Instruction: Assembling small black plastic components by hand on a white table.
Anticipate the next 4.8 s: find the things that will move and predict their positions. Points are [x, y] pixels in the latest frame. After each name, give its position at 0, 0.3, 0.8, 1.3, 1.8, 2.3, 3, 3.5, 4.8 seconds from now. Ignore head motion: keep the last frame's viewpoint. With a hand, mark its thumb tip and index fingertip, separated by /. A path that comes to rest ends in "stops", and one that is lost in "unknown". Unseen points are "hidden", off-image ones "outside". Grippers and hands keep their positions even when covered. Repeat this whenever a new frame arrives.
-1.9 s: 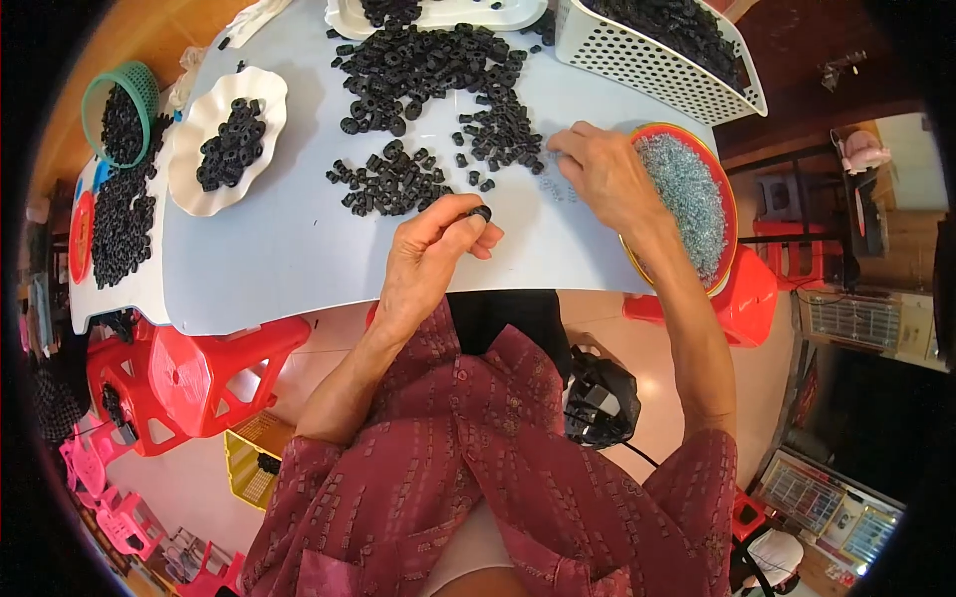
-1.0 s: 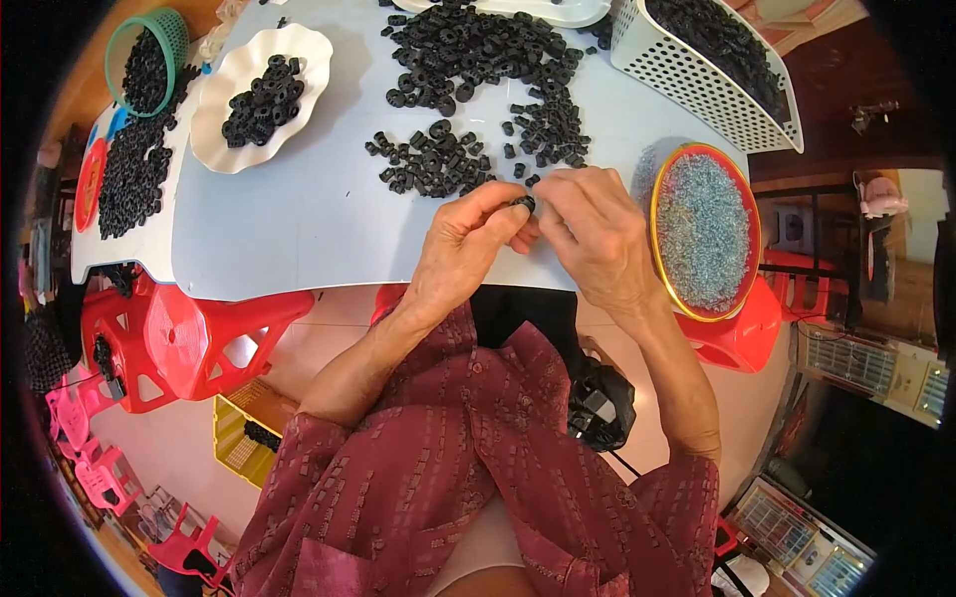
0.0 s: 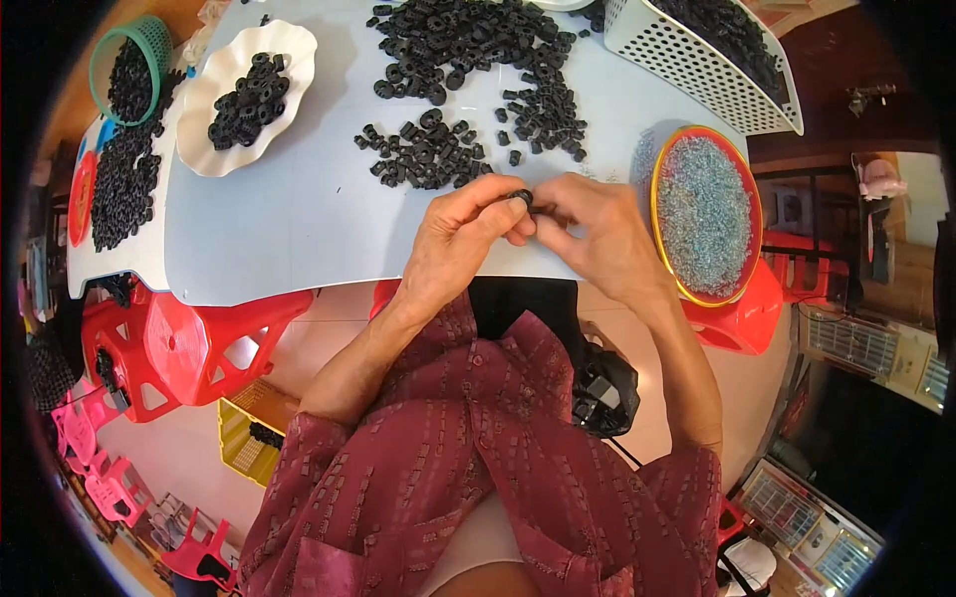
black plastic ring: [520, 196] [524, 196] [521, 194] [531, 202] [527, 196] [528, 184] [536, 175] hidden hidden
small black plastic plug: [539, 180] [546, 186] [533, 192] [538, 199] [534, 195] hidden hidden hidden hidden
left hand: [514, 205]/[529, 198] [518, 206]/[532, 196] [515, 203]/[532, 195] [522, 210]/[539, 208] [520, 204]/[530, 198] [509, 186]/[527, 185] [499, 171]/[527, 201] [516, 199]/[527, 215] [521, 210]/[530, 212]
right hand: [545, 222]/[547, 213] [558, 185]/[548, 178] [544, 198]/[531, 184] [549, 202]/[542, 188] [547, 203]/[538, 186] [516, 214]/[525, 166] [525, 192]/[535, 156] [628, 38]/[634, 16] [495, 110]/[477, 86]

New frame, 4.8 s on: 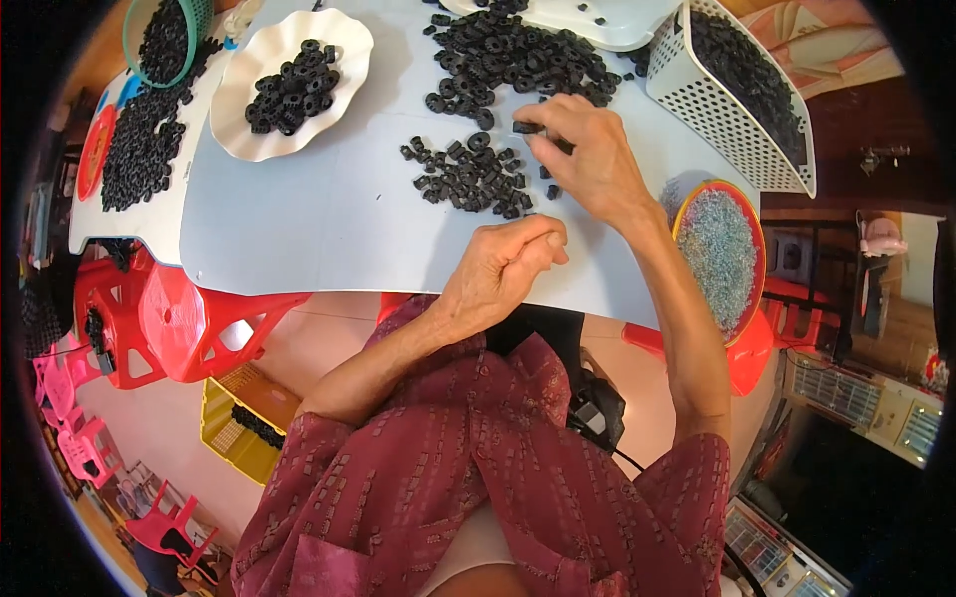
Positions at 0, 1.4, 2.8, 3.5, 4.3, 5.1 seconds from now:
black plastic ring: [524, 128] [555, 227] [554, 228] [557, 228] [553, 229] [546, 219]
small black plastic plug: [553, 191] [553, 191] [553, 191] [553, 191] [551, 193] [561, 222]
left hand: [553, 242]/[559, 244] [552, 232]/[560, 238] [548, 238]/[560, 238] [549, 235]/[562, 244] [545, 239]/[557, 238] [532, 223]/[553, 231]
right hand: [539, 141]/[526, 115] [625, 203]/[621, 196] [583, 227]/[588, 210] [582, 226]/[589, 214] [572, 204]/[562, 187] [571, 229]/[563, 221]

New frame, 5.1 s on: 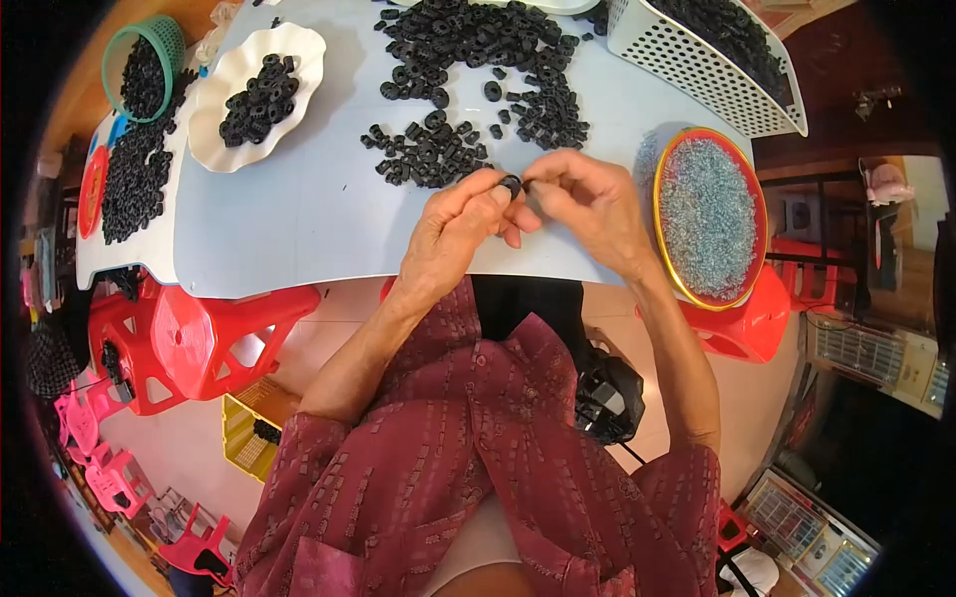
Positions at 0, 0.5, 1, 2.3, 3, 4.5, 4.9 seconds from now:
black plastic ring: [511, 185] [516, 189] [519, 190] [523, 179] [531, 189] hidden hidden
black plastic ring: [493, 91] [493, 91] [493, 91] [493, 91] [493, 91] [488, 85] [530, 163]
left hand: [496, 191]/[522, 197] [509, 198]/[529, 201] [512, 197]/[531, 201] [502, 175]/[525, 189] [512, 175]/[529, 200] [523, 200]/[538, 231] [500, 174]/[524, 173]
right hand: [540, 192]/[531, 186] [546, 185]/[531, 173] [541, 190]/[529, 175] [524, 198]/[528, 160] [519, 201]/[530, 168] [501, 102]/[490, 81] [541, 173]/[531, 151]

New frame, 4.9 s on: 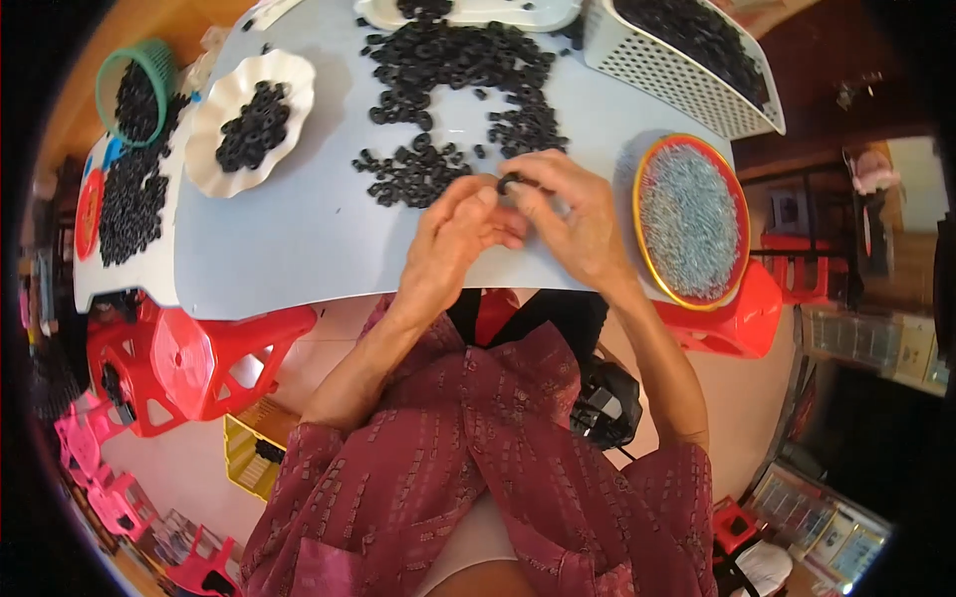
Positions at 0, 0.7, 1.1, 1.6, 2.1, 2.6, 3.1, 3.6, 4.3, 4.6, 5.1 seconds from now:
black plastic ring: [509, 182] [516, 208] [517, 213] [505, 199] [500, 208] [498, 199] [515, 204] [516, 207] [516, 211] [517, 205] [528, 208]
small black plastic plug: [480, 151] [480, 151] [480, 151] [480, 151] [480, 151] [512, 160] [520, 191] [522, 198] [521, 203] [524, 200] hidden
left hand: [482, 194]/[506, 191] [493, 210]/[509, 201] [505, 217]/[513, 207] [492, 202]/[509, 193] [491, 210]/[513, 202] [491, 205]/[511, 199] [499, 205]/[520, 201] [500, 203]/[521, 204] [508, 216]/[518, 210] [505, 209]/[516, 203] [520, 210]/[533, 213]
right hand: [521, 190]/[510, 169] [598, 193]/[591, 173] [582, 186]/[575, 172] [524, 193]/[520, 180] [488, 148]/[488, 141] [524, 161]/[512, 147] [531, 195]/[525, 182] [533, 200]/[529, 185] [533, 204]/[531, 191] [537, 205]/[535, 191] [541, 203]/[539, 190]

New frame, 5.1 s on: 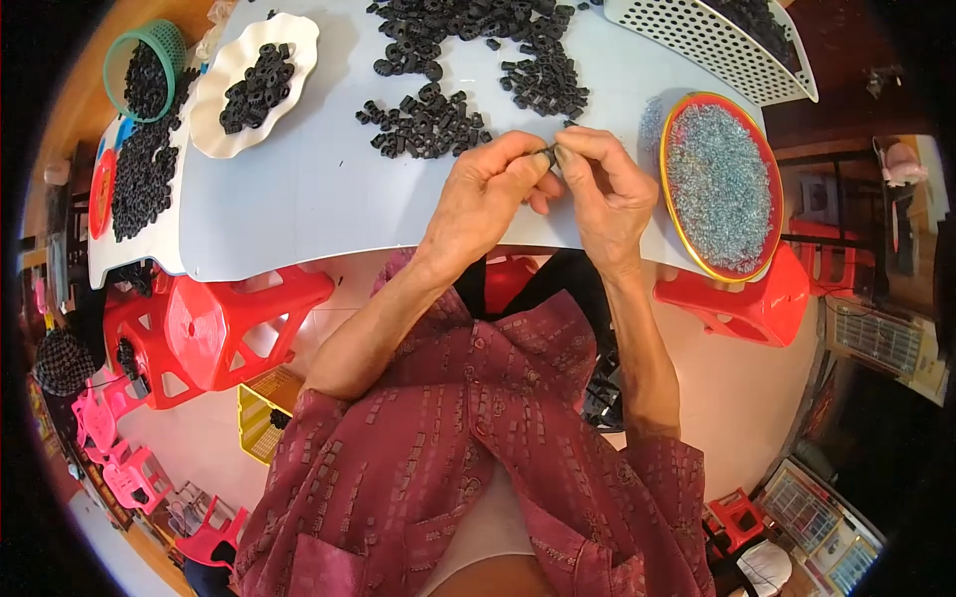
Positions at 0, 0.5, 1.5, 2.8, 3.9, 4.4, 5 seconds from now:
black plastic ring: [547, 155] [548, 149] [541, 154] [541, 150] [540, 147] [549, 126] hidden
left hand: [540, 162]/[554, 166] [540, 151]/[554, 156] [518, 145]/[522, 177] [519, 143]/[540, 165] [523, 145]/[546, 154] [506, 123]/[536, 144] [514, 156]/[535, 182]
right hand: [564, 155]/[561, 141] [562, 153]/[560, 136] [530, 169]/[543, 130] [527, 170]/[545, 130] [535, 167]/[544, 123] [539, 144]/[555, 108] outside

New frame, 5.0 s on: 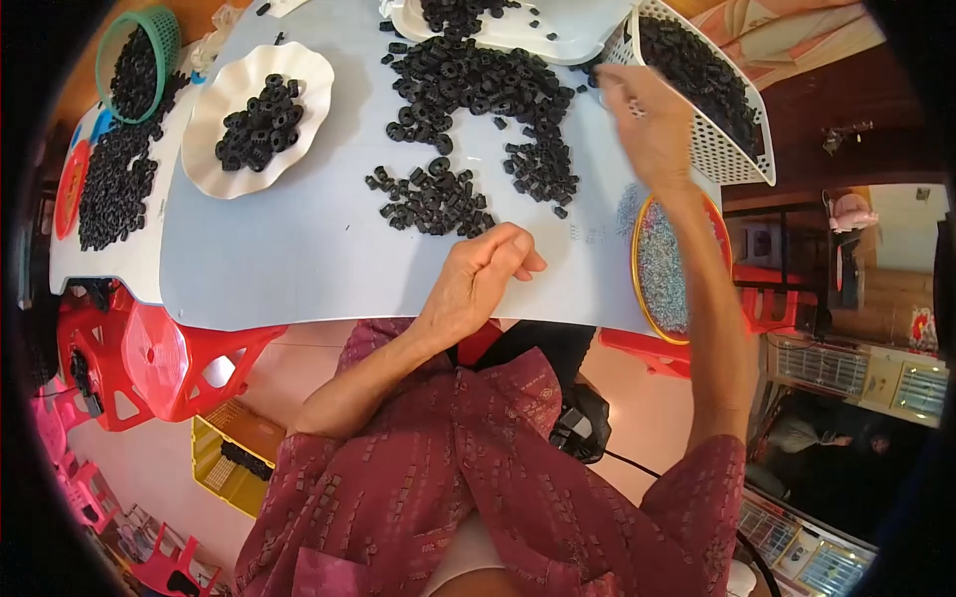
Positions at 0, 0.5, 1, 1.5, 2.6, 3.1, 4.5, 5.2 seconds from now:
black plastic ring: hidden hidden hidden hidden [535, 254] [534, 249] [526, 243] [519, 241]
left hand: [519, 239]/[531, 261] [530, 246]/[537, 264] [532, 246]/[536, 266] [528, 243]/[531, 263] [532, 267]/[535, 244] [536, 265]/[537, 247] [515, 247]/[527, 234] [519, 251]/[527, 238]
right hand: [606, 88]/[605, 72] [587, 97]/[574, 77] [562, 91]/[549, 77] [560, 138]/[555, 121] [554, 256]/[550, 253] [611, 242]/[608, 230] [544, 247]/[535, 244] [537, 245]/[530, 244]

